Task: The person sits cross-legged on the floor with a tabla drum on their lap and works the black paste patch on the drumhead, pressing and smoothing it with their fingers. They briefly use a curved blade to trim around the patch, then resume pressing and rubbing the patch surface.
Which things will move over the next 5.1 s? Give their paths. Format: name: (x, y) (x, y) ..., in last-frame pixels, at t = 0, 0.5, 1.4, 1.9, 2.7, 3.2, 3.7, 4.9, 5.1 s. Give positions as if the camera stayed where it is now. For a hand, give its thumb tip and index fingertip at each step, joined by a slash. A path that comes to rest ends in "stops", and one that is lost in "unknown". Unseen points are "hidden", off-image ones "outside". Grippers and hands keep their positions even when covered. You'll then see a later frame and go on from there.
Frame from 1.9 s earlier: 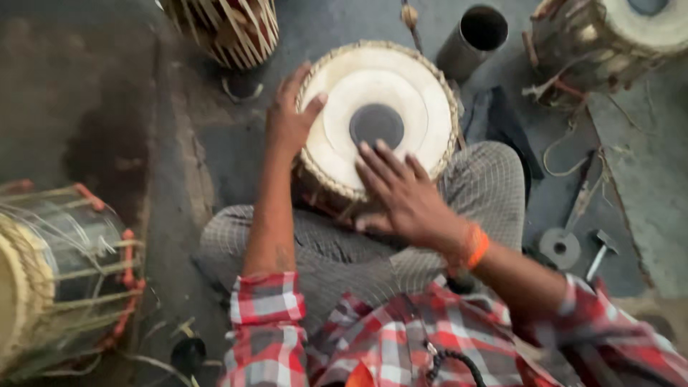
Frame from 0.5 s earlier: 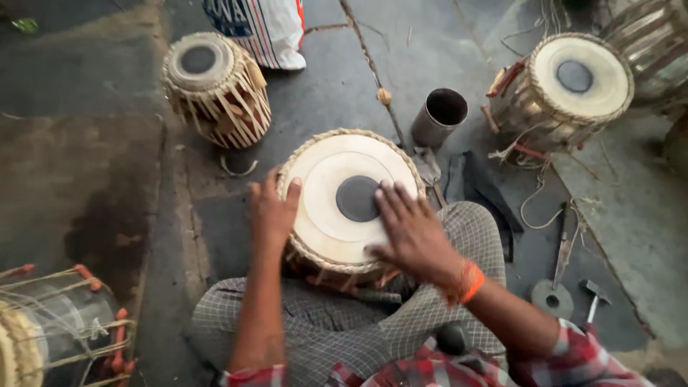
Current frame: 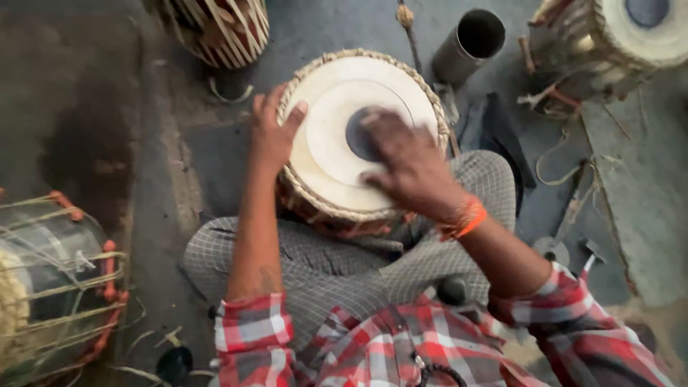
large tabla drum with cream head and black patch: (361, 142) (357, 146) (362, 146) (364, 147) (367, 147) (364, 149) (367, 148) (369, 159) (373, 168)
left hand: (305, 108)/(287, 87) (292, 115)/(275, 112) (322, 105)/(288, 65) (318, 105)/(292, 85) (312, 124)/(284, 108) (305, 123)/(281, 109) (326, 82)/(328, 65) (304, 95)/(317, 80) (310, 100)/(323, 86)
right hand: (359, 196)/(359, 136) (346, 210)/(349, 140) (360, 200)/(359, 139) (351, 189)/(363, 122) (354, 181)/(372, 118) (345, 180)/(348, 120) (418, 180)/(434, 119) (297, 246)/(251, 220) (306, 133)/(287, 95)

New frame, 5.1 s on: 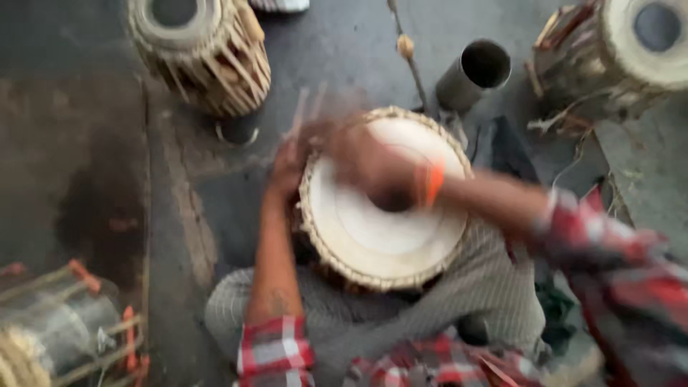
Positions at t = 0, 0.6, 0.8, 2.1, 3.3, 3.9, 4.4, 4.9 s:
large tabla drum with cream head and black patch: (384, 202) (379, 205) (374, 212) (357, 195) (354, 189) hidden hidden hidden
dark green cloth: (556, 317) (556, 317) (556, 317) (556, 317) (556, 317) (544, 260) (534, 272) (537, 256)
left hand: (315, 140)/(326, 124) (309, 143)/(319, 128) (303, 152)/(297, 135) (389, 203)/(363, 152) (398, 210)/(386, 155) unknown
right hand: (315, 185)/(294, 149) (466, 79)/(462, 73) (458, 83)/(459, 83) (535, 57)/(528, 40) (550, 263)/(547, 263) (527, 240)/(520, 238) (512, 248)/(508, 249) (518, 248)/(514, 240)

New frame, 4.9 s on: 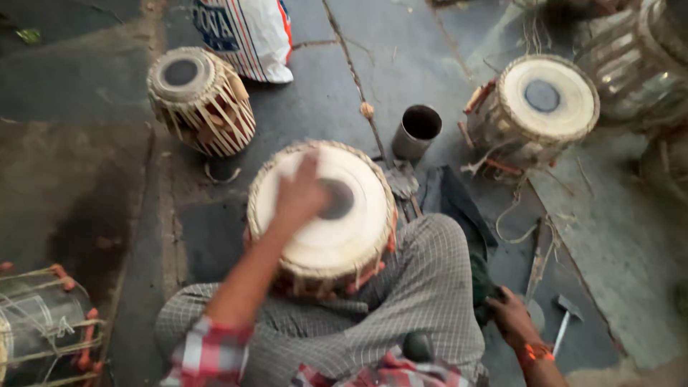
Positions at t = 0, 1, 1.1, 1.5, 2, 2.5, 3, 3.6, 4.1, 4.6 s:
large tabla drum with cream head and black patch: hidden hidden hidden hidden (307, 220) (316, 221) (311, 220) (314, 216) (318, 215) (325, 215)
dark green cloth: (480, 288) (477, 300) (481, 303) (487, 318) (481, 316) (485, 327) (486, 335) hidden hidden hidden
right hand: (481, 292)/(477, 285) (451, 290)/(461, 283) (462, 286)/(474, 281) (482, 290)/(492, 293) (454, 312)/(449, 309) (483, 318)/(471, 313) (484, 321)/(492, 310) (477, 308)/(463, 315) (467, 334)/(469, 327) (474, 325)/(478, 316)

